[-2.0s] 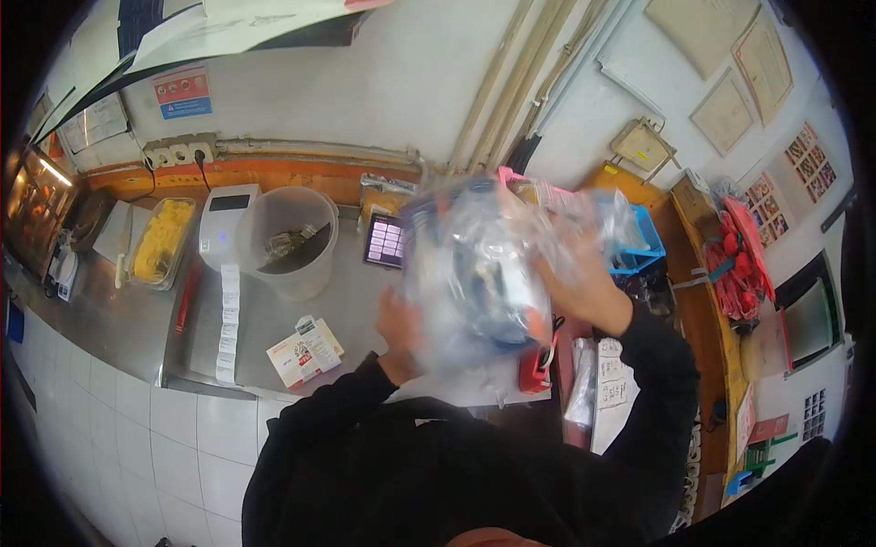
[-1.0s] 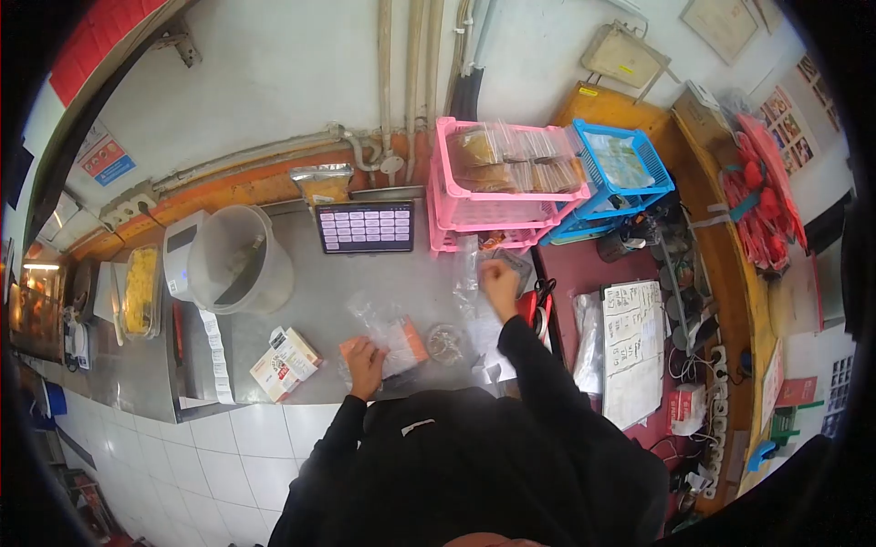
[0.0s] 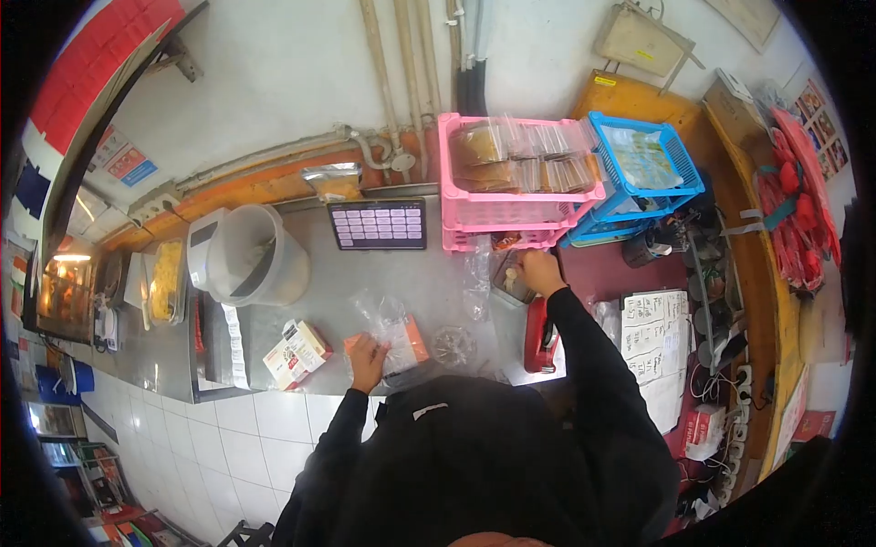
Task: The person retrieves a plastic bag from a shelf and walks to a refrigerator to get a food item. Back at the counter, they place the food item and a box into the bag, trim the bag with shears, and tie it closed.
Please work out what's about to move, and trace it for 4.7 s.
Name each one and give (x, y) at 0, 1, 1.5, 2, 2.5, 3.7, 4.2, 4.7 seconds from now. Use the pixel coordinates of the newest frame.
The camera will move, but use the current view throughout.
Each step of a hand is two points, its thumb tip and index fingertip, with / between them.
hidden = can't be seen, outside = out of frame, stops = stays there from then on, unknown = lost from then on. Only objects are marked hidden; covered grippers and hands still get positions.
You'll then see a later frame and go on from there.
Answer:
clear plastic bag with orange box: (389, 345) (386, 352) (382, 348) (380, 350) (381, 349) (360, 328) (359, 333) (366, 332)
left hand: (389, 346)/(376, 354) (376, 355)/(381, 345) (375, 344)/(377, 343) (379, 352)/(372, 338) (378, 351)/(370, 335) (352, 334)/(347, 320) (352, 335)/(355, 331) (352, 335)/(355, 330)
right hand: (517, 265)/(523, 264) (397, 350)/(384, 328) (384, 362)/(381, 352) (387, 354)/(389, 360) (386, 352)/(389, 357) (410, 352)/(410, 349) (359, 337)/(362, 331) (475, 295)/(478, 288)

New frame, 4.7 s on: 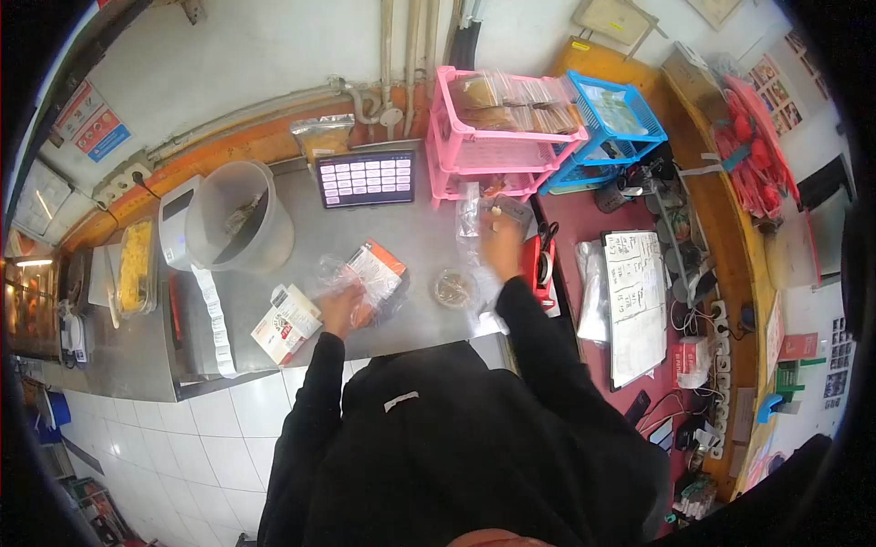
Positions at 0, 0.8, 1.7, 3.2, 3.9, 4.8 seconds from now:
black-handled shears: (546, 250) (525, 259) (397, 311) (399, 302) (400, 287) (535, 261)
left hand: (354, 286)/(355, 282) (355, 277)/(354, 279) (353, 275)/(351, 280) (350, 273)/(350, 283) (347, 274)/(349, 283) (367, 302)/(348, 276)
right hand: (481, 228)/(483, 221) (517, 252)/(503, 239) (397, 333)/(404, 308) (403, 321)/(402, 295) (411, 295)/(398, 279) (516, 270)/(536, 280)

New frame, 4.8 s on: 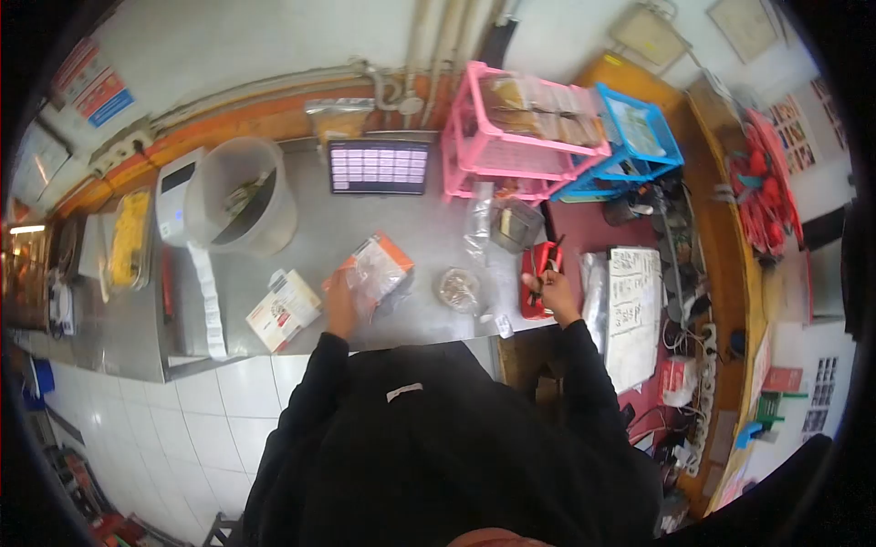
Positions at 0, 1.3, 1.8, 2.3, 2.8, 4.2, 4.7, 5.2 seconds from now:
clear plastic bag with orange box: (372, 275) (368, 286) (384, 295) (390, 291) stops
left hand: (371, 296)/(354, 269) (377, 300)/(379, 282) (386, 307)/(385, 290) (387, 302)/(392, 289) (388, 304)/(392, 291) (384, 288)/(388, 278) (384, 284)/(385, 278) (383, 294)/(390, 290)
right hand: (525, 278)/(543, 289) (505, 207)/(508, 210) (515, 207)/(517, 206) (537, 208)/(535, 207) (531, 197)/(530, 186) (411, 290)/(413, 266) (402, 304)/(399, 294) (405, 287)/(402, 297)

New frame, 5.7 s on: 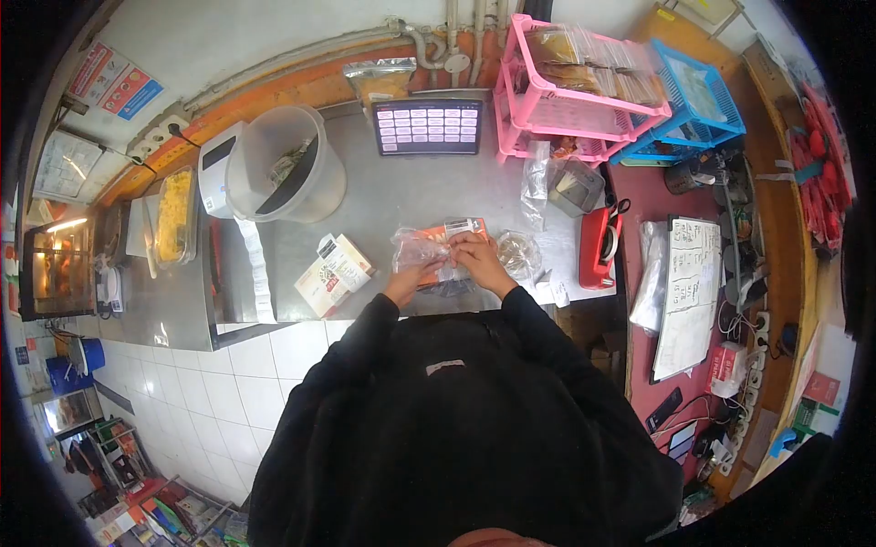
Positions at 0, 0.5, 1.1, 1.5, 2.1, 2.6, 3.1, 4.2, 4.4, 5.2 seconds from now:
small round food cup in clear plastic: (516, 253) (516, 253) (516, 253) (516, 253) (516, 253) (518, 251) (524, 255) (522, 231) stops
left hand: (433, 257)/(440, 250) (438, 263)/(436, 248) (437, 263)/(433, 249) (428, 256)/(426, 238) (441, 253)/(441, 217) (529, 243)/(524, 227) (538, 238)/(529, 240) (536, 241)/(528, 207) (541, 238)/(536, 211) (522, 224)/(522, 208)
right hand: (455, 254)/(455, 265) (454, 248)/(455, 256) (461, 247)/(460, 246) (471, 253)/(474, 240) (451, 251)/(451, 242) (529, 274)/(535, 259) (551, 256)/(552, 248) (532, 223)/(532, 213) (530, 216)/(535, 209) (571, 180)/(570, 177)

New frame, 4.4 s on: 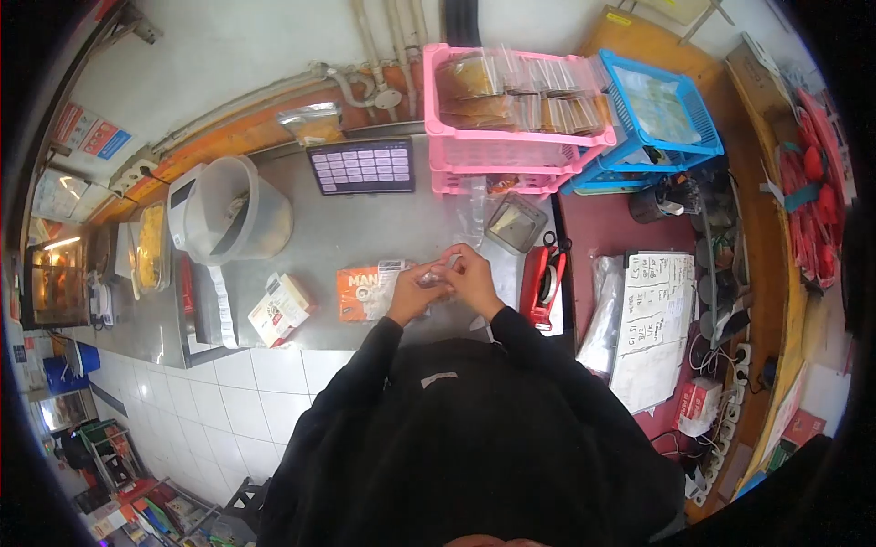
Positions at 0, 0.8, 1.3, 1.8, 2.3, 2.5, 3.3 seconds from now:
left hand: (451, 290)/(448, 261) (434, 274)/(436, 257) (434, 265)/(434, 244) (435, 268)/(433, 245) (423, 268)/(407, 234) (417, 271)/(401, 230) (414, 280)/(426, 234)
right hand: (439, 268)/(448, 259) (504, 219)/(505, 215) (496, 223)/(496, 215) (503, 218)/(509, 215) (500, 223)/(504, 212) (493, 249)/(499, 232) (470, 264)/(476, 249)

